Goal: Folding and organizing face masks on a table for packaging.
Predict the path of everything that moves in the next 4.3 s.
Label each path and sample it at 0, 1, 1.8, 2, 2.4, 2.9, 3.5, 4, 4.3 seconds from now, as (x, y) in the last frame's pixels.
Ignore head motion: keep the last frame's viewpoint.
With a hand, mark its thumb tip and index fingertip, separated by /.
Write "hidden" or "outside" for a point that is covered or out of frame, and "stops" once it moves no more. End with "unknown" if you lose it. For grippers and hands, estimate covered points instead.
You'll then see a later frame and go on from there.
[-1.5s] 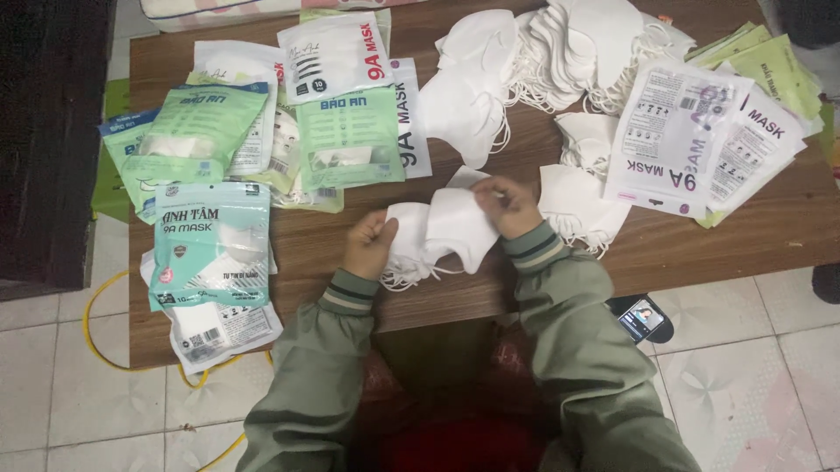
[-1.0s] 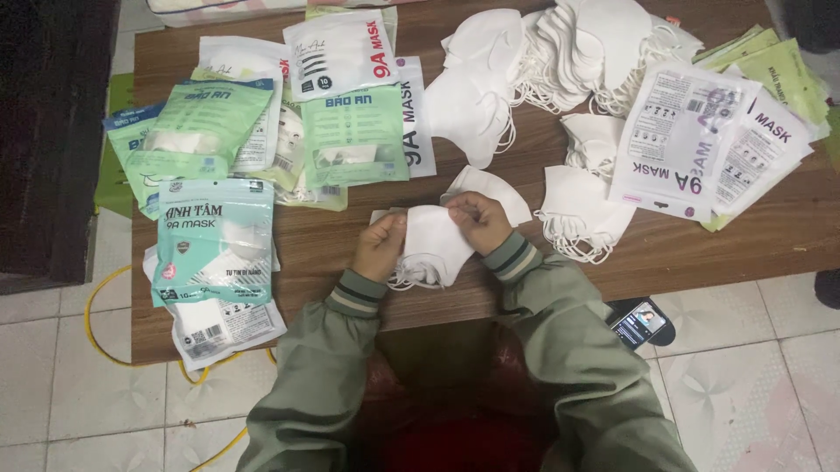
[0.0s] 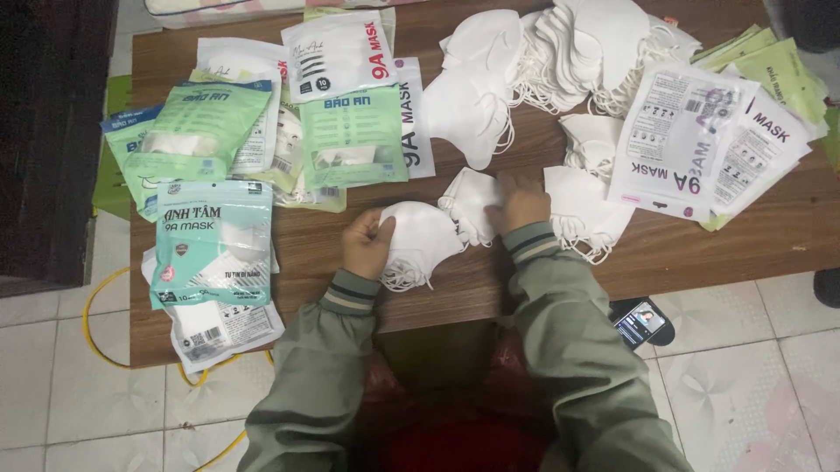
white folded face mask: (472, 202) (433, 242) hidden hidden hidden hidden hidden hidden hidden
white folded face mask: hidden (473, 197) (473, 197) (465, 203) (470, 205) (428, 240) hidden hidden hidden
left hand: (392, 217)/(394, 211) (406, 221)/(411, 217) (389, 214)/(394, 211) (389, 213)/(395, 210) (387, 212)/(393, 207) (396, 216)/(401, 210) (391, 221)/(401, 206) (394, 225)/(406, 218) (393, 225)/(407, 217)
right hand: (491, 208)/(501, 179) (443, 220)/(443, 214) (481, 207)/(495, 183) (485, 197)/(488, 183) (489, 181)/(494, 174) (440, 215)/(441, 209) (481, 200)/(499, 179) (482, 205)/(497, 184) (485, 206)/(491, 199)

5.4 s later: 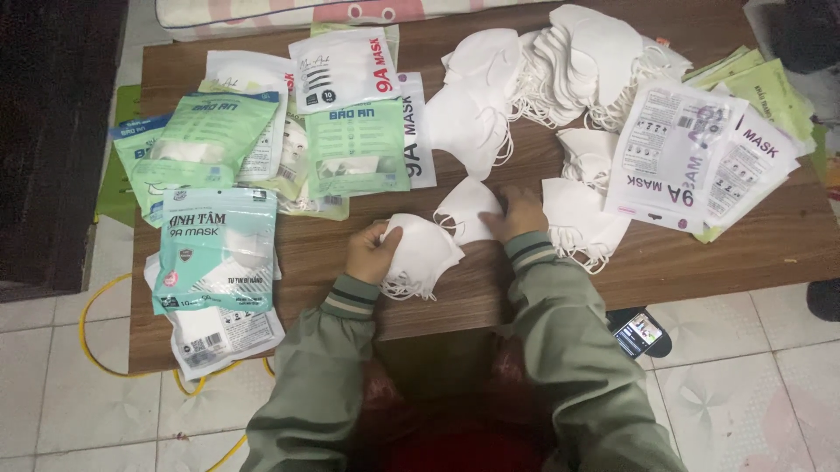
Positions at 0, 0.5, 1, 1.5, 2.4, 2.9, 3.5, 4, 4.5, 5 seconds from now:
stack of white face masks: (421, 253) (427, 260) (438, 255) (369, 289) (401, 241) (444, 220) stops
bundle of white face masks: hidden hidden hidden hidden (367, 223) (409, 234) (409, 230) (423, 238) (423, 239) (416, 234)
white folded face mask: (469, 210) (467, 211) (477, 188) (423, 241) hidden hidden hidden hidden hidden hidden
white folded face mask: hidden hidden hidden hidden hidden hidden (470, 213) (429, 239) hidden hidden
left hand: (398, 227)/(403, 229) (399, 231)/(401, 229) (387, 220)/(387, 218) (399, 223)/(407, 221) (334, 219)/(340, 203) (390, 223)/(398, 211) (404, 212)/(405, 208) (407, 217)/(409, 215) (405, 218)/(408, 215) (395, 213)/(401, 213)
right hand: (482, 212)/(501, 191) (487, 217)/(491, 208) (494, 196)/(500, 191) (433, 239)/(433, 225) (447, 242)/(449, 236) (485, 210)/(493, 177) (481, 194)/(484, 188) (465, 203)/(471, 191) (487, 215)/(498, 186) (480, 204)/(493, 195)

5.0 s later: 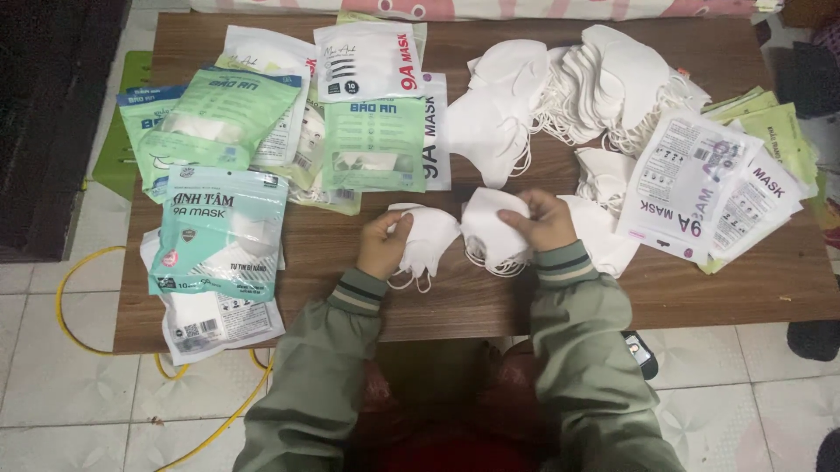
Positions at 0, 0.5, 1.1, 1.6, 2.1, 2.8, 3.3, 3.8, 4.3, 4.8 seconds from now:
bundle of white face masks: (427, 239) (433, 250) (435, 246) (432, 245) (423, 239) (430, 252) (430, 248) (430, 247) (427, 247) (437, 261)
white folded face mask: (495, 224) (446, 251) hidden hidden hidden hidden hidden hidden hidden hidden
white folded face mask: hidden hidden hidden hidden (486, 228) (439, 248) hidden hidden hidden hidden
white folded face mask: hidden hidden hidden hidden hidden hidden hidden (496, 224) (484, 256) (444, 261)
left hand: (407, 216)/(413, 216) (427, 224)/(431, 221) (417, 220)/(421, 220) (416, 223)/(420, 223) (410, 218)/(413, 220) (423, 227)/(424, 224) (416, 224)/(419, 222) (416, 226)/(420, 224) (417, 225)/(420, 223) (423, 227)/(427, 227)
right hand: (495, 216)/(509, 207) (449, 238)/(459, 233) (494, 226)/(508, 198) (495, 229)/(511, 207) (488, 227)/(500, 209) (445, 243)/(456, 221) (498, 230)/(510, 205) (502, 224)/(508, 216) (476, 239)/(486, 225) (442, 238)/(450, 228)

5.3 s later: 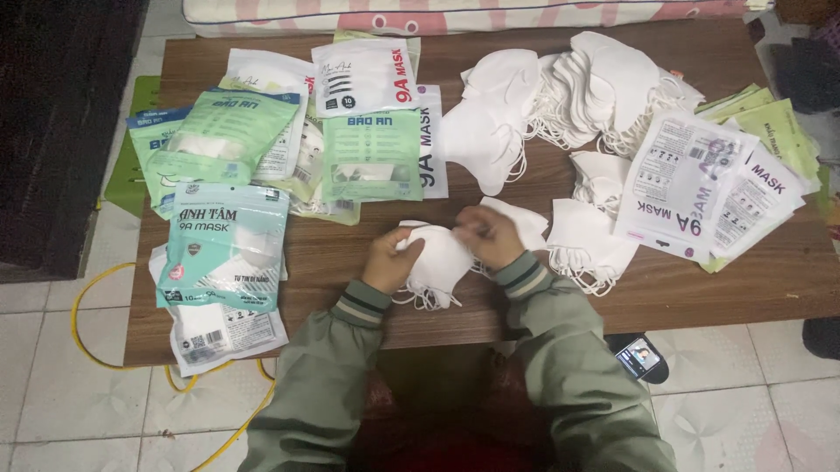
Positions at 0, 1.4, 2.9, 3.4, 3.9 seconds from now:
white folded face mask: hidden hidden hidden (482, 247) (446, 265)
right hand: (452, 230)/(457, 217) (466, 250)/(474, 221) (496, 225)/(504, 208) (489, 217)/(493, 211) (450, 236)/(453, 230)

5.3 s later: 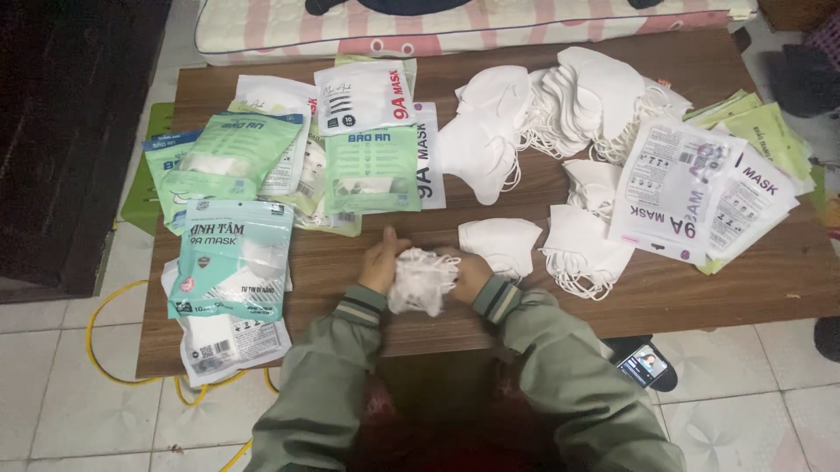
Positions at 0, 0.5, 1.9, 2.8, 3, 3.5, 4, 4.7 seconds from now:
bundle of white face masks: (424, 279) (424, 266) (427, 261) (432, 267) (432, 290) (425, 267) (419, 259) (419, 258)
left hand: (395, 228)/(417, 244) (386, 225)/(418, 241) (396, 225)/(415, 232) (412, 233)/(421, 233) (431, 267)/(427, 235) (420, 245)/(411, 235) (406, 231)/(405, 231) (405, 231)/(403, 231)
right hand: (431, 283)/(428, 264) (426, 276)/(432, 241) (421, 277)/(430, 227) (432, 278)/(437, 231) (429, 297)/(423, 253) (455, 242)/(449, 219) (456, 248)/(450, 217) (455, 247)/(445, 237)

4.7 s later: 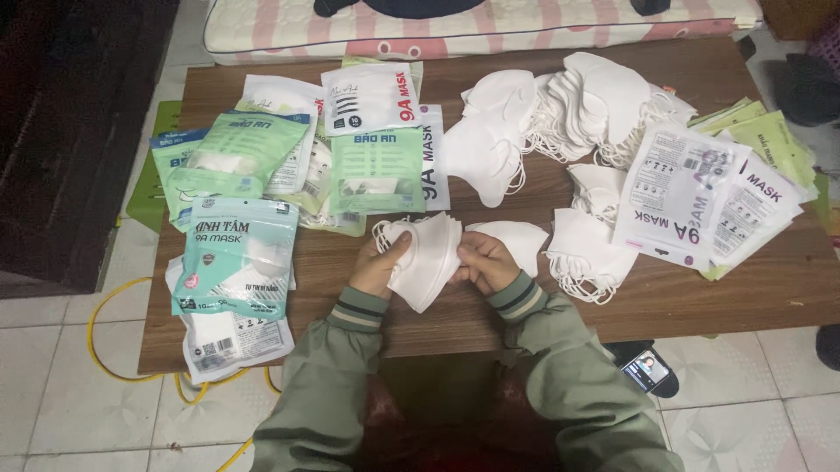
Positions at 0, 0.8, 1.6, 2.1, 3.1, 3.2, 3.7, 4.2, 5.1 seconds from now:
left hand: (410, 232)/(408, 232) (409, 233)/(407, 232) (412, 233)/(410, 231) (413, 233)/(409, 232) (414, 235)/(409, 233) (415, 233)/(411, 232) (422, 237)/(412, 235) (428, 248)/(409, 232) (416, 267)/(416, 256)
right hand: (459, 249)/(449, 239) (462, 246)/(453, 238) (452, 251)/(456, 214) (463, 245)/(453, 238) (461, 243)/(454, 231) (458, 245)/(455, 227) (465, 242)/(454, 233) (443, 258)/(452, 219) (440, 260)/(441, 240)

